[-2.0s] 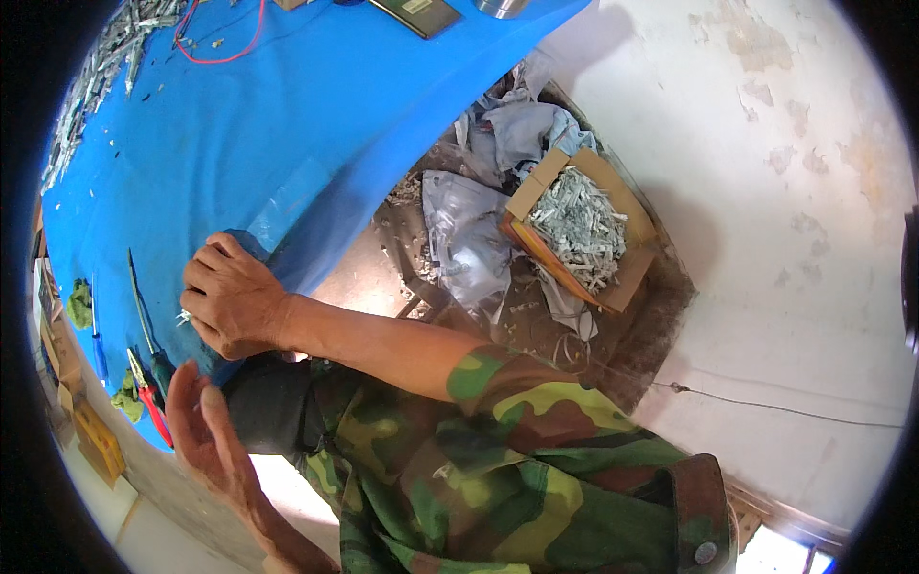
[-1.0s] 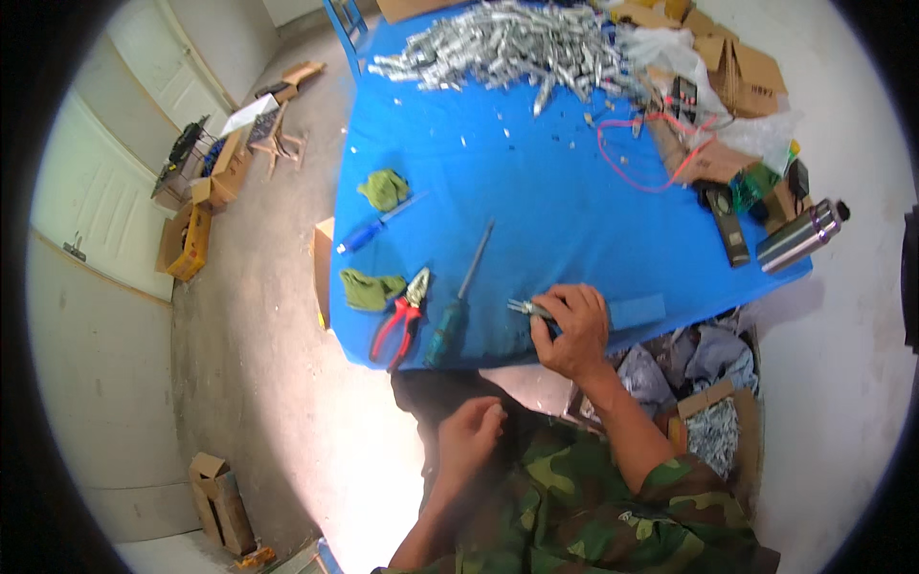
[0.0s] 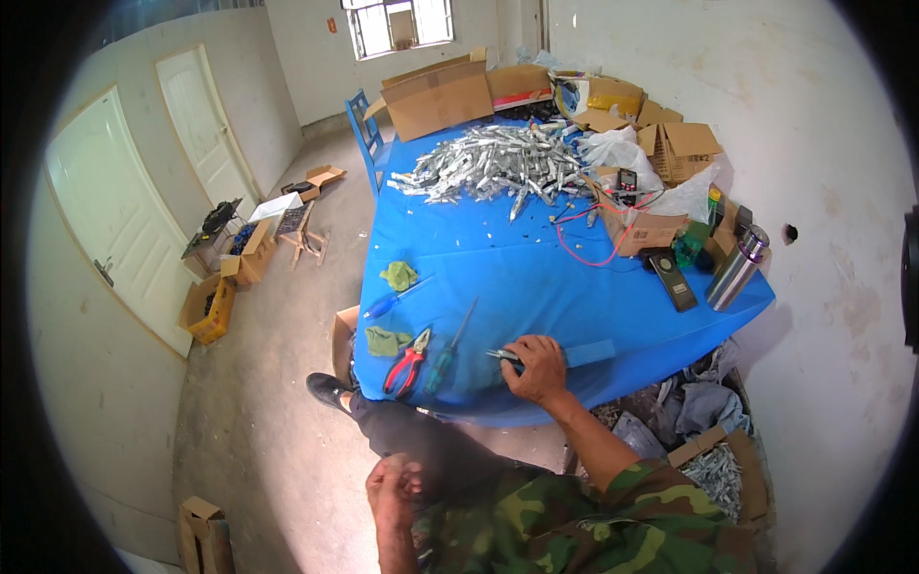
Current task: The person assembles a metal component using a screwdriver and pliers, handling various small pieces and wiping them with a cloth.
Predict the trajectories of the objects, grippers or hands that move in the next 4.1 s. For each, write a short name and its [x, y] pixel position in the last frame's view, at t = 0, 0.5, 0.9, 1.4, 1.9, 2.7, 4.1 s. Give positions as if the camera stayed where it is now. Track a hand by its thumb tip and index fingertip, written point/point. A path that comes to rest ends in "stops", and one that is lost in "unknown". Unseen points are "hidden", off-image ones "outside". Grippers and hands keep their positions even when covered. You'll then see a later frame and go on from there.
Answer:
teal-handled screwdriver: [447, 356] [447, 356] [447, 356] [447, 356] [447, 356] [447, 356] [576, 301]
left hand: [393, 457]/[403, 458] [362, 468]/[366, 470] [373, 432]/[371, 439] [381, 362]/[373, 355] [420, 386]/[398, 363] [416, 382]/[398, 361] [489, 364]/[491, 350]
right hand: [507, 363]/[510, 351] [505, 359]/[511, 350] [506, 361]/[516, 351] [507, 361]/[516, 349] [513, 366]/[515, 349] [505, 365]/[498, 352] [576, 306]/[570, 280]

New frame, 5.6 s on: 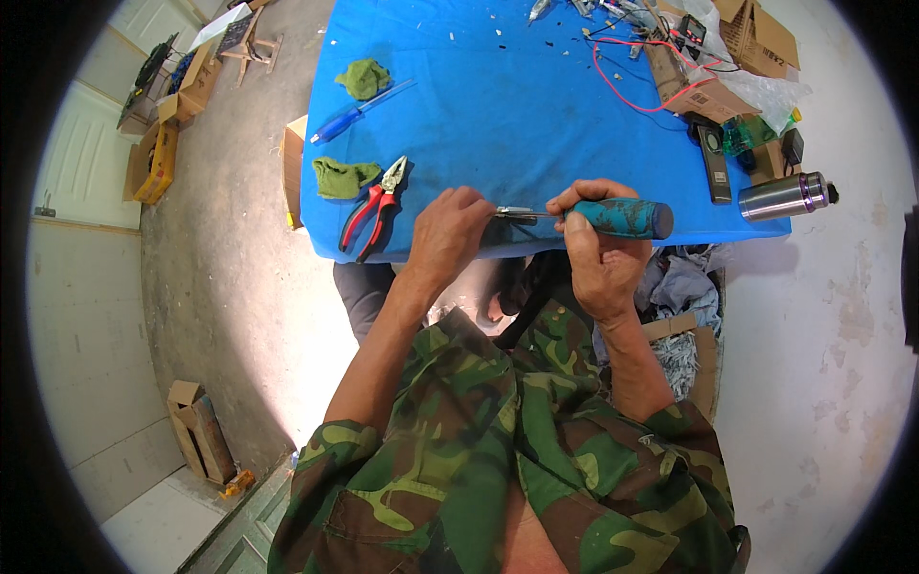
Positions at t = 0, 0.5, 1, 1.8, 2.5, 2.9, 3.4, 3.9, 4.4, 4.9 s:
red-handled pliers: [379, 198] [379, 198] [379, 198] [379, 198] [379, 198] [379, 198] [381, 199] [391, 178] [532, 145] [488, 120]
teal-handled screwdriver: [600, 217] [584, 209] [571, 186] [551, 155] [550, 158] [552, 159] [550, 153] [544, 154] [531, 157] [537, 147]
right hand: [567, 218]/[581, 186] [545, 209]/[557, 188] [532, 194]/[542, 177] [522, 179]/[523, 159] [517, 184]/[520, 164] [515, 186]/[520, 169] [516, 183]/[521, 166] [511, 179]/[516, 166] [505, 177]/[519, 156] [505, 173]/[520, 151]

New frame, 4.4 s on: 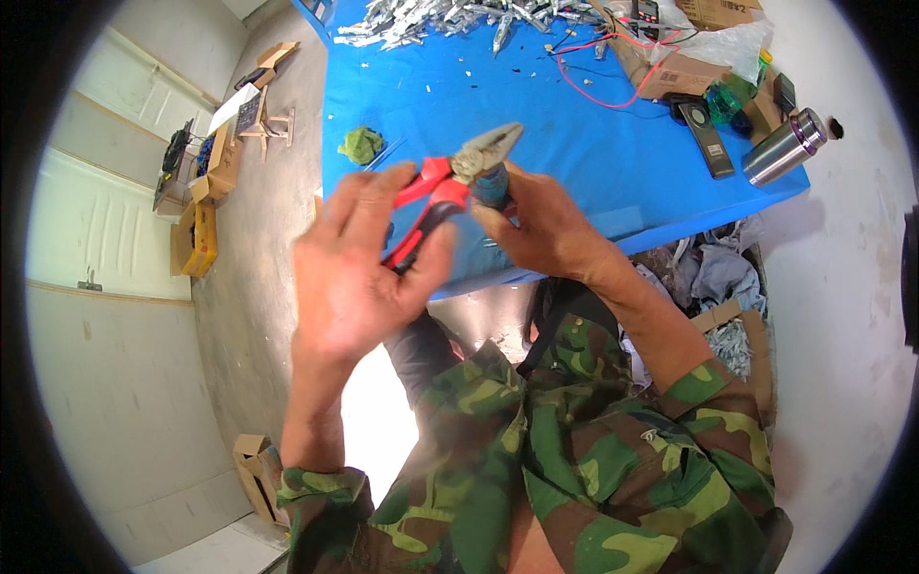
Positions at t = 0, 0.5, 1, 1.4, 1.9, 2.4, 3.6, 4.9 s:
red-handled pliers: [445, 184] [414, 176] [251, 156] [396, 179] [356, 218] [360, 206] [356, 217] [371, 166]
teal-handled screwdriver: [490, 187] [494, 176] [489, 193] [490, 195] [492, 189] [490, 202] [538, 177] [507, 199]
left hand: [433, 221]/[411, 163] [404, 222]/[376, 160] [272, 211]/[206, 121] [386, 229]/[345, 153] [362, 258]/[302, 177] [362, 241]/[321, 175] [371, 241]/[342, 202] [397, 226]/[344, 133]
right hand: [476, 209]/[485, 187] [476, 206]/[486, 183] [479, 224]/[490, 202] [481, 227]/[490, 202] [483, 220]/[491, 195] [481, 235]/[483, 206] [507, 207]/[508, 188] [489, 229]/[492, 206]

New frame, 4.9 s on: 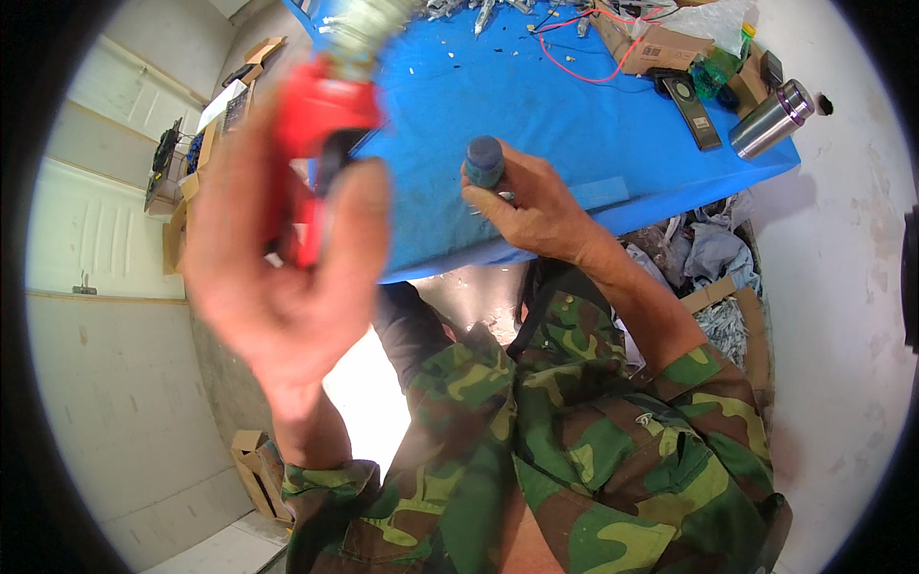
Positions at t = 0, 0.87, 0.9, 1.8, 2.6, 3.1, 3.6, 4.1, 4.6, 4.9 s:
red-handled pliers: [330, 106] [352, 140] [344, 146] [390, 221] stops
teal-handled screwdriver: [484, 166] [516, 147] [530, 139] [501, 190] [575, 216] [573, 243] [558, 261] [558, 263] [575, 261] [579, 258]
silver cylindrical metal component: [492, 195] [492, 195] [492, 195] [484, 195] [543, 225] [541, 268] [522, 285] [525, 281] [537, 270] [540, 267]
small metal end cap with pins: hidden hidden hidden hidden [534, 215] [526, 260] [510, 280] [473, 308] stops
left hand: [363, 176]/[311, 89] [367, 181]/[319, 128] [362, 185]/[323, 143] [403, 241]/[384, 220] [475, 219]/[471, 220] [515, 247]/[519, 250] [497, 274]/[501, 280] [468, 297]/[472, 313] [463, 304]/[469, 308] [465, 307]/[470, 307]
right hand: [467, 197]/[469, 174] [485, 170]/[486, 156] [498, 159]/[499, 146] [492, 206]/[509, 194] [560, 232]/[547, 222] [557, 265]/[542, 257] [539, 289]/[525, 282] [529, 298]/[527, 270] [543, 287]/[544, 262] [547, 285]/[550, 257]

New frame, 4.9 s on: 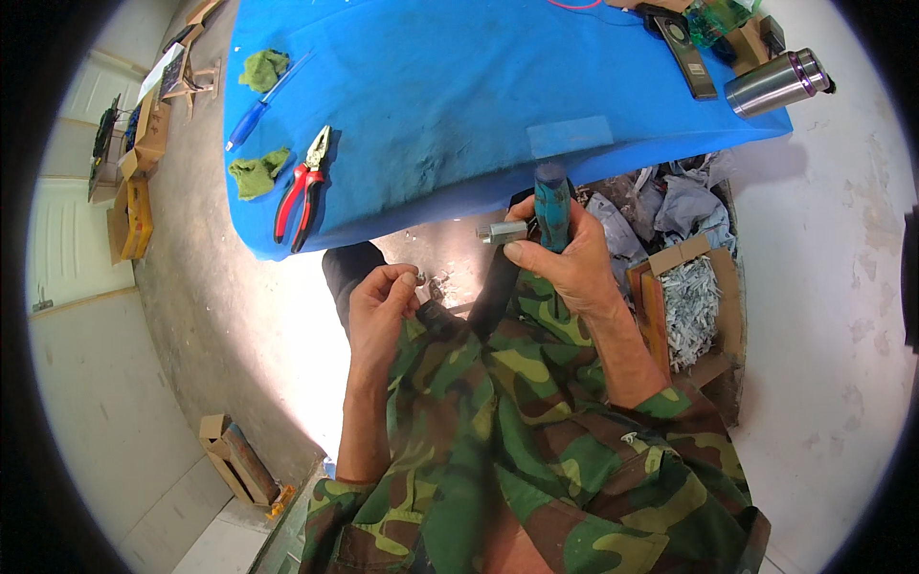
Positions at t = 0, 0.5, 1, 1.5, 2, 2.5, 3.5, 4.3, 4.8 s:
teal-handled screwdriver: [553, 215] [551, 218] [532, 230] [497, 240] [498, 231] [467, 246] [527, 199] [351, 177] [278, 198]
silver cylindrical metal component: [504, 231] [505, 235] [494, 248] [474, 258] [464, 251] [348, 291] hidden hidden hidden
left hand: [409, 274]/[416, 273] [408, 273]/[414, 269] [368, 269]/[373, 258] [380, 226]/[382, 200] [431, 265]/[421, 240] [355, 302]/[359, 300] [275, 272]/[284, 269] [273, 280]/[274, 275] [249, 235]/[250, 226]
right hand: [511, 250]/[516, 213] [514, 247]/[513, 215] [508, 252]/[507, 226] [486, 259]/[489, 246] [481, 259]/[479, 246] [447, 269]/[442, 243] [512, 194]/[510, 185] [383, 171]/[343, 156] [294, 195]/[269, 187]

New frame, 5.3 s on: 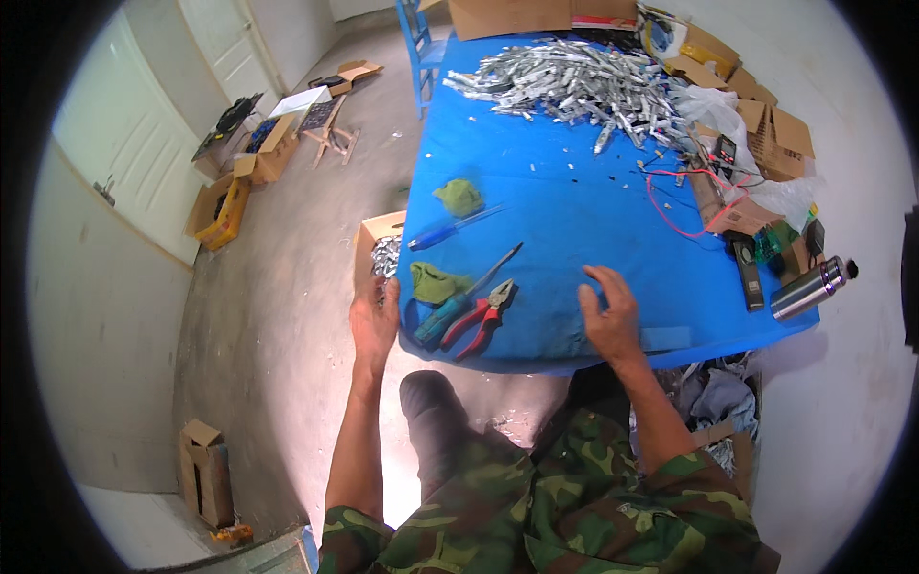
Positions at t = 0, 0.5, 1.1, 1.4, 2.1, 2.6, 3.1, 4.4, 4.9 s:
left hand: [393, 283]/[384, 278] [390, 261]/[391, 274] stops
right hand: [585, 290]/[587, 271] [649, 314]/[659, 300] [651, 313]/[658, 305] [654, 313]/[658, 308] [658, 316]/[658, 314] stops

